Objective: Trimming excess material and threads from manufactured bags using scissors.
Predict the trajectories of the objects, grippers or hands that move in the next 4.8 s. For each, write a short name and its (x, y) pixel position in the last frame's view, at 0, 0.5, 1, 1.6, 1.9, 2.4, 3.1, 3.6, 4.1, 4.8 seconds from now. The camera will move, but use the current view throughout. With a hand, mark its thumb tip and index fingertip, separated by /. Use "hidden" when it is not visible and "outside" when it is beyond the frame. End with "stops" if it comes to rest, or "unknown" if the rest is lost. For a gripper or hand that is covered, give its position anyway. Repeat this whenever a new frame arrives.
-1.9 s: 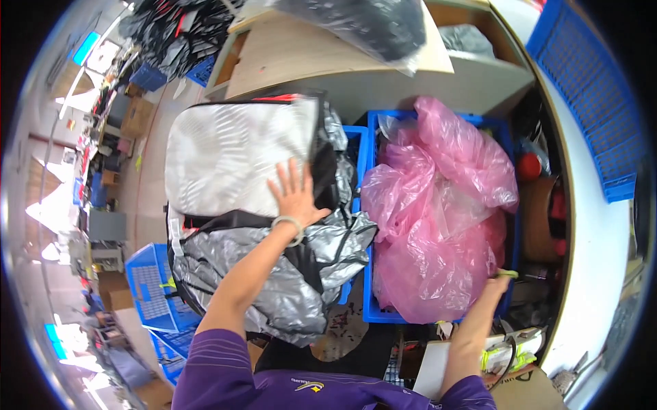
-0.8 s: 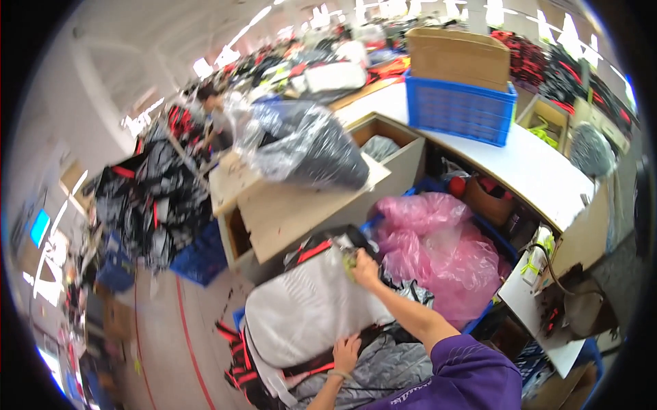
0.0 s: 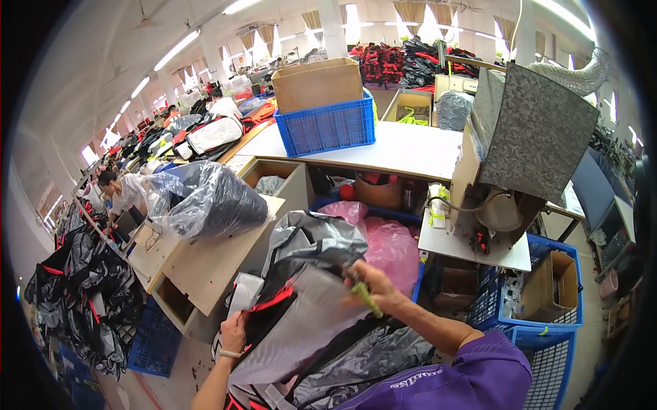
scissors with green-wrapped handle: (355, 281) (361, 261) (304, 240) (278, 241) (277, 241) (275, 250) (263, 267) stops
white and black backpack with red trim: (308, 323) (290, 339) (297, 326) (287, 326) (285, 326) (284, 330) (272, 340) (272, 348) stops
left hand: (243, 316)/(242, 318) (250, 314)/(247, 318) (245, 319)/(244, 333) (241, 321)/(242, 337) (241, 321)/(243, 335) stops
right hand: (343, 304)/(350, 283) (347, 281)/(356, 266) (316, 249)/(306, 223) (289, 228)/(276, 220) (289, 232)/(276, 224) (293, 251)/(276, 233) (282, 270)/(262, 249) (284, 277)/(263, 258) (284, 275)/(267, 257) (283, 280)/(274, 257)

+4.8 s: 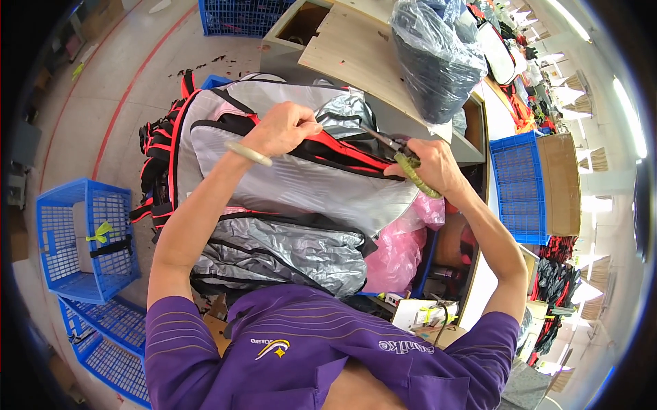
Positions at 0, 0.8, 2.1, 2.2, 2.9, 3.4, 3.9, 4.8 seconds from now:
scissors with green-wrapped handle: (399, 150) (398, 146) (331, 125) (325, 129) (325, 116) (412, 237) (457, 254) (407, 191)
white and black backpack with red trim: (298, 195) (282, 185) (271, 191) (270, 191) (276, 191) (303, 179) (337, 201) (309, 185)
left hand: (317, 128)/(304, 135) (249, 124)/(249, 119) (243, 138)/(242, 143) (242, 138)/(241, 142) (245, 133)/(244, 137) (299, 220)/(300, 217) (275, 254)/(272, 247) (306, 212)/(306, 203)
right hand: (388, 179)/(415, 162) (376, 156)/(394, 142) (329, 159)/(348, 117) (329, 163)/(344, 122) (325, 152)/(352, 124) (399, 233)/(407, 235) (405, 260)/(422, 249) (396, 213)/(420, 188)

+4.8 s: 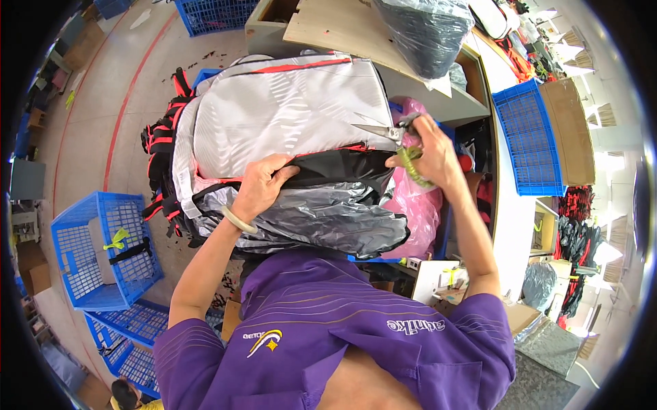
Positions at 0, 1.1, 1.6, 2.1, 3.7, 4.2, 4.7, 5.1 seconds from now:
scissors with green-wrapped handle: (397, 135) (398, 152) (393, 152) (387, 148) (326, 123) (285, 147) (269, 151) (315, 160)
white and black backpack with red trim: (293, 143) (295, 147) (293, 145) (289, 145) (266, 154) (270, 155) (278, 144) (285, 147)
left hand: (294, 171)/(295, 163) (293, 175)/(292, 166) (295, 175)/(294, 166) (296, 174)/(294, 166) (267, 187)/(247, 187) (248, 197)/(242, 186) (263, 186)/(250, 185) (260, 183)/(237, 190)
right hand: (390, 160)/(411, 131) (408, 174)/(418, 143) (401, 174)/(413, 142) (399, 170)/(407, 137) (325, 163)/(326, 141) (291, 183)/(296, 162) (271, 169)/(281, 147) (323, 192)/(335, 157)

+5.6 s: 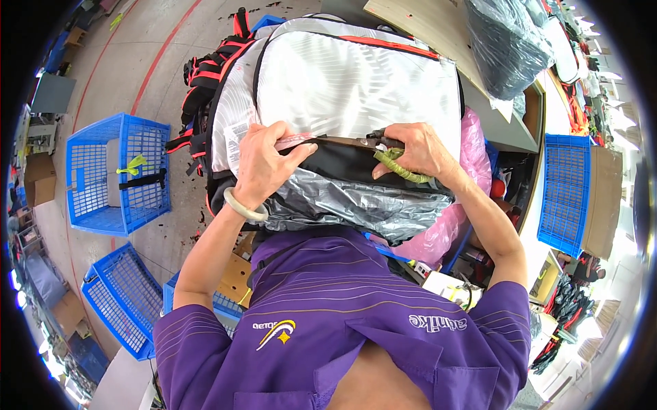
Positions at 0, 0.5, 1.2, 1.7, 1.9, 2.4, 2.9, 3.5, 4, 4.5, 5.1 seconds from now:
scissors with green-wrapped handle: (372, 143) (366, 146) (356, 145) (460, 121) (458, 174) (580, 262) (491, 323) (442, 86) (482, 169) (551, 145) (503, 142)
white and black backpack with red trim: (349, 119) (350, 118) (348, 116) (353, 122) (383, 128) (529, 166) (520, 240) (492, 217) stops
white and black backpack with red trim: hidden hidden hidden hidden hidden (412, 205) (412, 205) (398, 104) (479, 118) (474, 206) (445, 186)
left hand: (312, 150)/(285, 150) (310, 152)/(291, 122) (309, 156)/(282, 110) (292, 179)/(276, 128) (281, 199)/(291, 122) (375, 8)/outside (499, 170)/(522, 158) (372, 211)/(379, 186) (369, 81)/(380, 77) (376, 168)/(380, 151) (398, 90)/(378, 87)
right hand: (378, 173)/(397, 146) (370, 176)/(392, 150) (358, 179)/(376, 147) (435, 134)/(459, 135) (439, 173)/(454, 170) (593, 240)/(603, 226) (498, 317)/(497, 323) (431, 84)/(437, 95) (455, 158)/(479, 154) (552, 139)/(548, 124) (485, 145)/(489, 145)

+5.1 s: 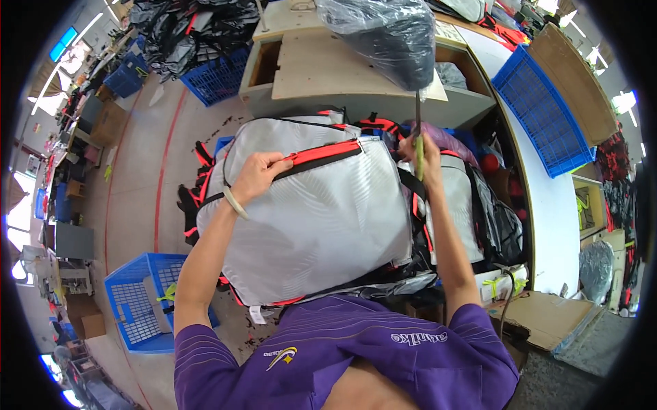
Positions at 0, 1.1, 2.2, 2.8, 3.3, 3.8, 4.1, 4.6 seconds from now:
scissors with green-wrapped handle: (418, 133) (386, 142) (351, 152) (332, 163) (257, 193) (248, 194) (281, 179) (290, 198)
white and black backpack with red trim: (313, 225) (319, 221) (248, 258) (234, 275) (205, 273) (197, 264) (191, 257) (228, 248)
left hand: (291, 164)/(278, 171) (295, 191)/(296, 190) (299, 205)/(296, 177) (255, 234)/(254, 234) (243, 227)/(240, 216) (244, 225)/(251, 222) (241, 232)/(248, 228) (245, 238)/(251, 231)
right hand: (401, 149)/(410, 146) (394, 165)/(397, 133) (361, 187)/(367, 153) (326, 191)/(323, 170) (261, 212)/(263, 192) (250, 212)/(254, 193) (293, 207)/(285, 170) (311, 218)/(301, 180)

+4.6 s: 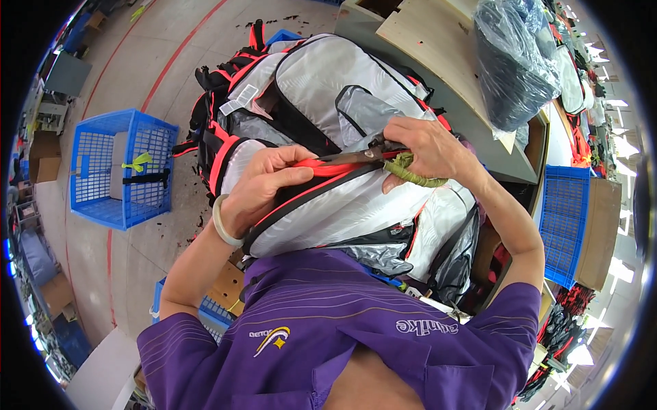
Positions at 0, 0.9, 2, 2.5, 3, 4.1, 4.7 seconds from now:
scissors with green-wrapped handle: (375, 155) (430, 119) (422, 205) (434, 181) (385, 209) (421, 197) (431, 189)
white and black backpack with red trim: (339, 207) (366, 194) (379, 187) (354, 176) (315, 179) (309, 162) (317, 171)
left hand: (311, 173)/(321, 167) (284, 175)/(290, 152) (359, 193)/(369, 189) (325, 198)/(338, 194) (281, 228)/(301, 213) (297, 137)/(300, 127) (313, 143)/(313, 135)
right hand: (386, 190)/(396, 145) (413, 143)/(437, 135) (405, 212)/(419, 221) (418, 197)/(431, 199) (369, 220)/(388, 219) (391, 185)/(418, 188) (420, 215)/(456, 189)

